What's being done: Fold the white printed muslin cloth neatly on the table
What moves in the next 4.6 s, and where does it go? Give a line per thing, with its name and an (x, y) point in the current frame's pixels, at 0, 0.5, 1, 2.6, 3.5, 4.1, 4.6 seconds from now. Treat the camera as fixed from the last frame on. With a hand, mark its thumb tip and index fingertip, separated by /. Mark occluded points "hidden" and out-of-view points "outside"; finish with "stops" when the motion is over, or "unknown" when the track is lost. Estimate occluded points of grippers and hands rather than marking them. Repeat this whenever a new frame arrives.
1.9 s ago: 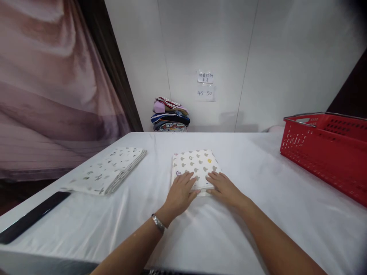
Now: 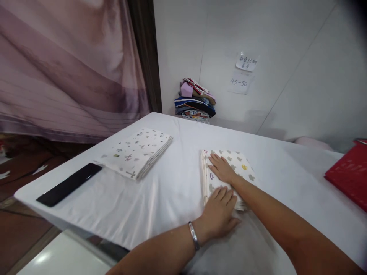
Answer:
left hand: (242, 222)/(240, 198) (213, 176)/(207, 178) (211, 176)/(209, 182) (208, 180)/(208, 186) (227, 190)/(226, 190) (236, 196)/(232, 198) (238, 201)/(233, 198)

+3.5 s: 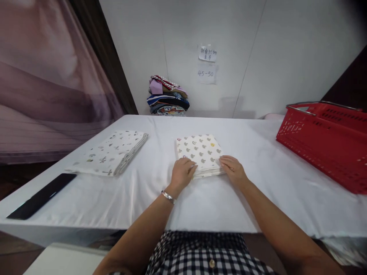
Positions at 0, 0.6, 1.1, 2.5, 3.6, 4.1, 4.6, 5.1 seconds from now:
left hand: (195, 165)/(195, 166) (203, 168)/(202, 171) (204, 171)/(202, 171) (201, 171)/(205, 170) (211, 168)/(211, 170) (210, 168)/(211, 169) (205, 170)/(210, 171) (209, 169)/(210, 171)

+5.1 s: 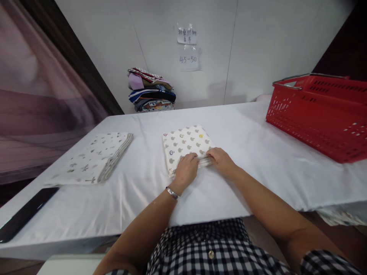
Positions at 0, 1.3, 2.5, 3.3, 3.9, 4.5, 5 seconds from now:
left hand: (197, 162)/(199, 163) (192, 164)/(196, 162) (195, 162)/(196, 164) (193, 167)/(197, 162) (198, 172)/(198, 164) (195, 166)/(197, 161) (200, 170)/(199, 164)
right hand: (210, 157)/(206, 158) (210, 158)/(205, 157) (211, 159)/(204, 156) (211, 161)/(204, 159) (210, 168)/(203, 162) (211, 163)/(203, 160) (212, 163)/(205, 162)

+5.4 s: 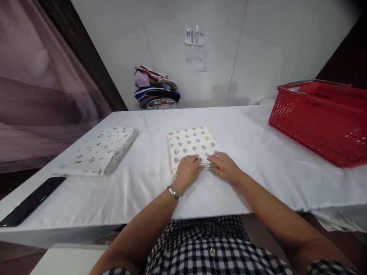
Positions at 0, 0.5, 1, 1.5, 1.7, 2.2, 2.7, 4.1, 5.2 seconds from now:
folded white muslin cloth with gray and yellow print: (193, 147) (193, 147) (192, 149) (191, 150) (192, 150) (192, 149) (194, 150) (190, 136) (190, 137)
left hand: (203, 167)/(201, 162) (202, 169)/(201, 166) (183, 167)/(183, 167) (176, 158)/(173, 161) (175, 150)/(171, 154) (172, 143)/(168, 144) (173, 139)/(166, 142) (187, 152)/(188, 149) (189, 150)/(191, 148)
right hand: (211, 166)/(207, 161) (212, 165)/(207, 163) (212, 166)/(206, 164) (210, 168)/(203, 166) (210, 168)/(203, 166) (209, 168)/(203, 165) (212, 146)/(213, 139) (205, 150)/(201, 149) (203, 148)/(198, 147)

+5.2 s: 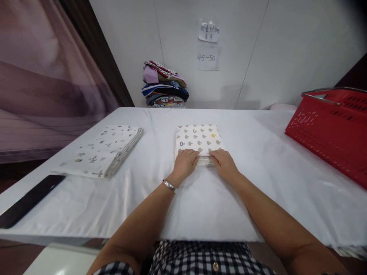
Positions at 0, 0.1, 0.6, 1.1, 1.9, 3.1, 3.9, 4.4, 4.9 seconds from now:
left hand: (198, 157)/(200, 155) (197, 156)/(200, 155) (203, 159)/(203, 159) (200, 157)/(203, 158) (204, 160)/(205, 157) (201, 159)/(202, 161) (201, 160)/(201, 162) (194, 159)/(195, 160) (189, 160)/(192, 163)

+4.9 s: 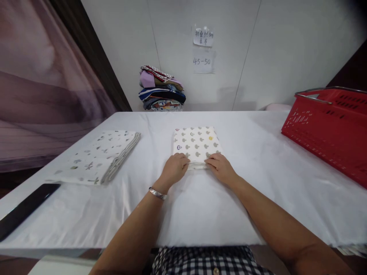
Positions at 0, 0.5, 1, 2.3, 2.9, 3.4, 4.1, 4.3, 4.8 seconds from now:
left hand: (187, 164)/(190, 166) (186, 164)/(189, 163) (181, 165)/(189, 162) (177, 157)/(173, 158) (178, 156)/(170, 154) (183, 162)/(176, 157) (181, 159)/(177, 161) (180, 155)/(177, 161) (177, 147)/(176, 152)
right hand: (208, 163)/(203, 163) (208, 163)/(203, 163) (208, 163)/(203, 163) (209, 164)/(203, 163) (223, 153)/(222, 148) (224, 155)/(225, 147) (210, 170)/(205, 161) stops

